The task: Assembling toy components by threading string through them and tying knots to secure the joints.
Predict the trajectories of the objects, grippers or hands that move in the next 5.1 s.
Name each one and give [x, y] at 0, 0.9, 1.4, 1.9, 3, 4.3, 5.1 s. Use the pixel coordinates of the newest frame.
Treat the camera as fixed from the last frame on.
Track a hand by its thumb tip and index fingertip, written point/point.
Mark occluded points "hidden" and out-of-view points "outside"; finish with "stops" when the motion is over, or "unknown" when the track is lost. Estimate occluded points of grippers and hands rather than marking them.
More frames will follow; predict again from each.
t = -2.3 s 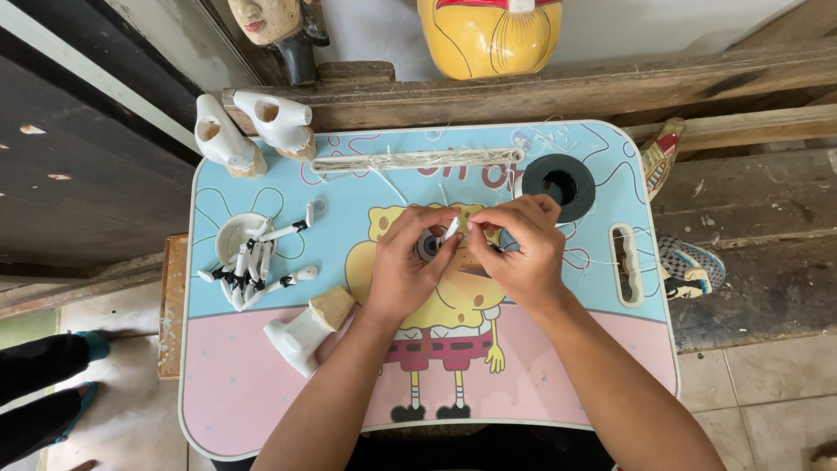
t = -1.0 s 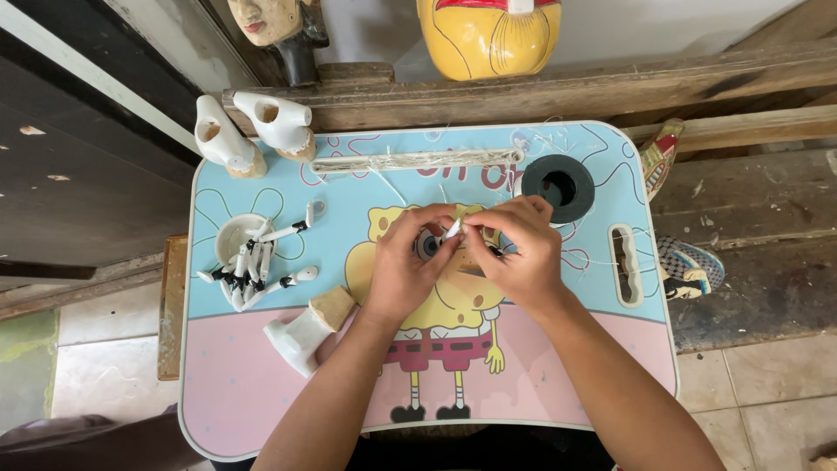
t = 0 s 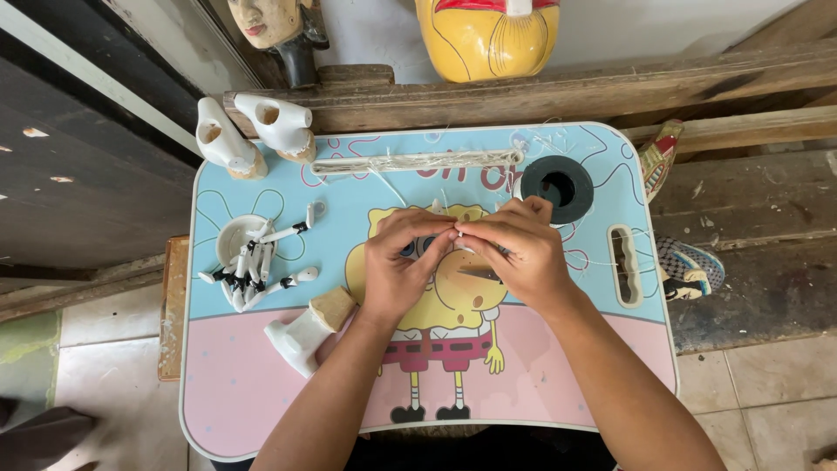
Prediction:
white and black puppet arm: [458, 242] [461, 234] [475, 233] [480, 235] [440, 257] hidden hidden
white and black puppet arm: hidden [515, 237] [511, 235] [512, 230] [455, 248] [494, 237] [499, 242]
left hand: [458, 231]/[456, 224] [422, 219]/[422, 223] [418, 219]/[413, 222] [416, 217]/[414, 206] [436, 226]/[435, 220] [442, 222]/[432, 218] [455, 241]/[456, 194]
right hand: [463, 234]/[458, 226] [471, 224]/[470, 217] [482, 219]/[480, 213] [487, 216]/[481, 208] [461, 241]/[451, 220] [466, 223]/[460, 218] [461, 230]/[460, 230]

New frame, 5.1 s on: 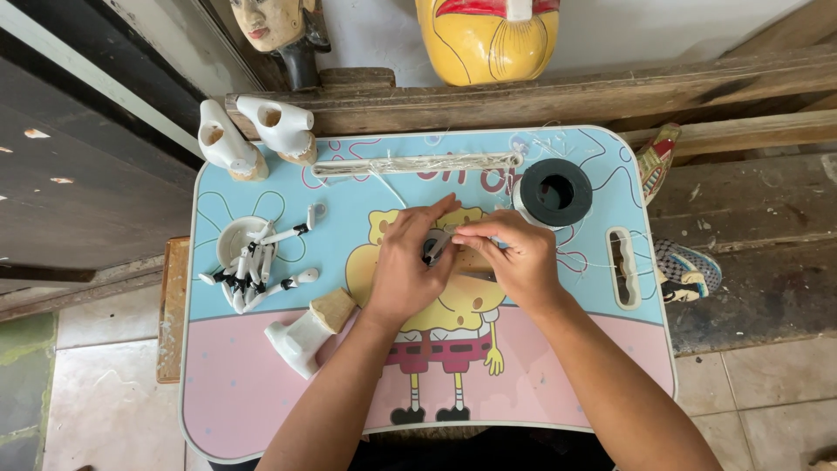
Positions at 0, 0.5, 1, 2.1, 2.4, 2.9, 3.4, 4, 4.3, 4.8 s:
white and black puppet arm: [498, 243] [478, 231] [474, 235] [493, 236] [498, 236] hidden hidden hidden [490, 240] [488, 239]
short white string: [449, 235] [449, 218] [448, 220] [459, 227] [460, 225] [451, 224] [449, 224] [450, 226] stops
left hand: [454, 242]/[456, 196] [449, 227]/[443, 198] [455, 229]/[446, 216] [456, 236]/[446, 227] [450, 236]/[458, 235] [446, 228]/[452, 225] stops
right hand: [460, 232]/[459, 232] [480, 216]/[478, 211] [468, 233]/[462, 227] [465, 224]/[461, 217] [467, 224]/[468, 221] [454, 237]/[445, 238] [461, 230]/[455, 234] [458, 230]/[456, 230] stops

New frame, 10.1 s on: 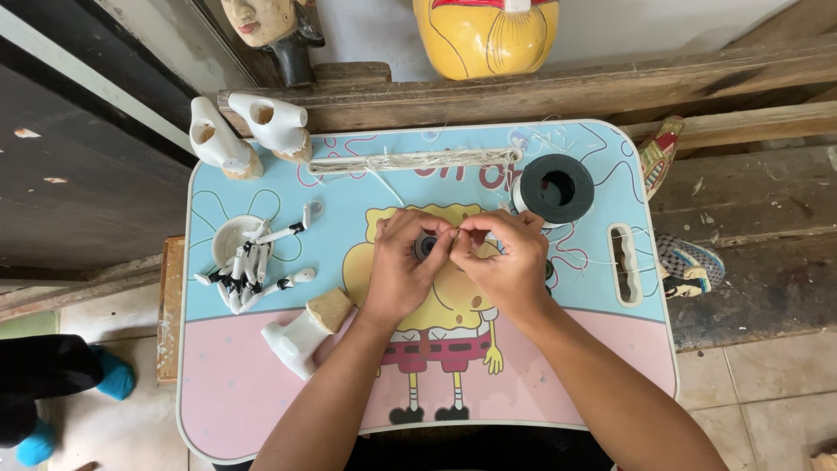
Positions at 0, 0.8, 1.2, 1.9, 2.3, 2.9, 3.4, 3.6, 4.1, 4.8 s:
short white string: [458, 230] [457, 230] [454, 232] [453, 234] [451, 237] [446, 238] [435, 239] [438, 231] [434, 220] [443, 227]
left hand: [455, 232]/[453, 234] [454, 234]/[453, 233] [451, 233]/[449, 237] [449, 244]/[458, 226] [461, 255]/[461, 217] [449, 231]/[449, 224] [432, 245]/[437, 248] [425, 240]/[453, 230] [446, 229]/[433, 224] [450, 239]/[430, 225]
right hand: [460, 229]/[458, 228] [463, 226]/[458, 228] [461, 226]/[456, 233] [465, 227]/[461, 224] [467, 225]/[464, 223] [445, 251]/[437, 221] [444, 238]/[439, 233] [443, 237]/[439, 230] [446, 233]/[444, 237] [447, 236]/[445, 220]

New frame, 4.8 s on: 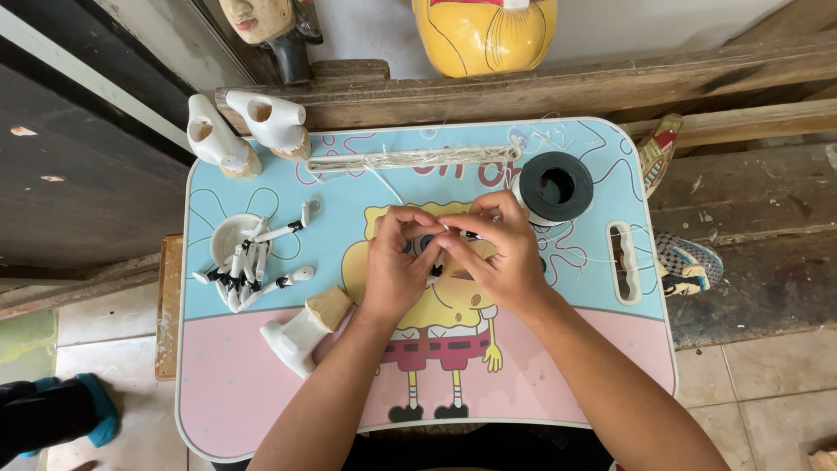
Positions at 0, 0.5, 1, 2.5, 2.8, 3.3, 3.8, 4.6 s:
left hand: [449, 237]/[430, 223] [454, 228]/[444, 221] [442, 233]/[454, 230] [441, 231]/[441, 232] [444, 231]/[448, 229] [444, 229]/[451, 226] [443, 229]/[447, 231] [448, 225]/[448, 224]
right hand: [446, 233]/[444, 217] [455, 224]/[458, 218] [461, 227]/[456, 222] [453, 226]/[460, 221] [454, 225]/[453, 224] [452, 226]/[455, 223] [456, 228]/[454, 227] [464, 225]/[460, 226]

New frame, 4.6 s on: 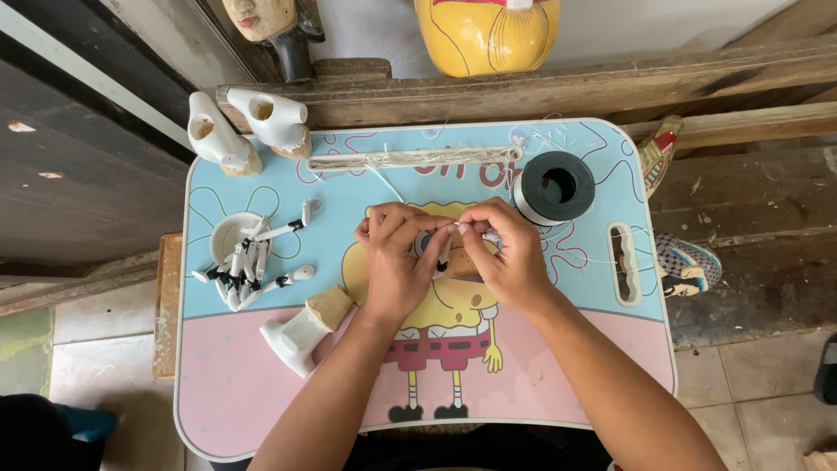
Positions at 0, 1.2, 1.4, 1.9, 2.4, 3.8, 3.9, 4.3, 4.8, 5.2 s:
white and black puppet arm: [442, 262] [442, 266] [442, 266] [444, 264] [445, 263] [438, 256] [438, 255] [435, 256] [415, 238] [432, 237]
white and black puppet arm: hidden hidden hidden hidden hidden [475, 240] [470, 242] [456, 239] [452, 247] [453, 246]
short white string: [456, 225] [451, 227] [449, 227] [455, 227] [459, 228] [436, 214] [431, 215] [432, 217] [444, 220] [451, 221]
left hand: [450, 226]/[450, 224] [447, 226]/[448, 231] [444, 225]/[448, 229] [450, 228]/[450, 228] [455, 232]/[458, 230] [439, 216]/[435, 214] [440, 217]/[436, 215] [440, 219]/[439, 217] [444, 222]/[437, 211] [454, 231]/[454, 211]
right hand: [466, 225]/[461, 227] [457, 226]/[455, 225] [452, 231]/[454, 224] [463, 221]/[460, 223] [469, 221]/[463, 221] [465, 229]/[463, 199] [460, 229]/[461, 196] [453, 231]/[462, 195] [460, 225]/[459, 210] [460, 226]/[460, 218]

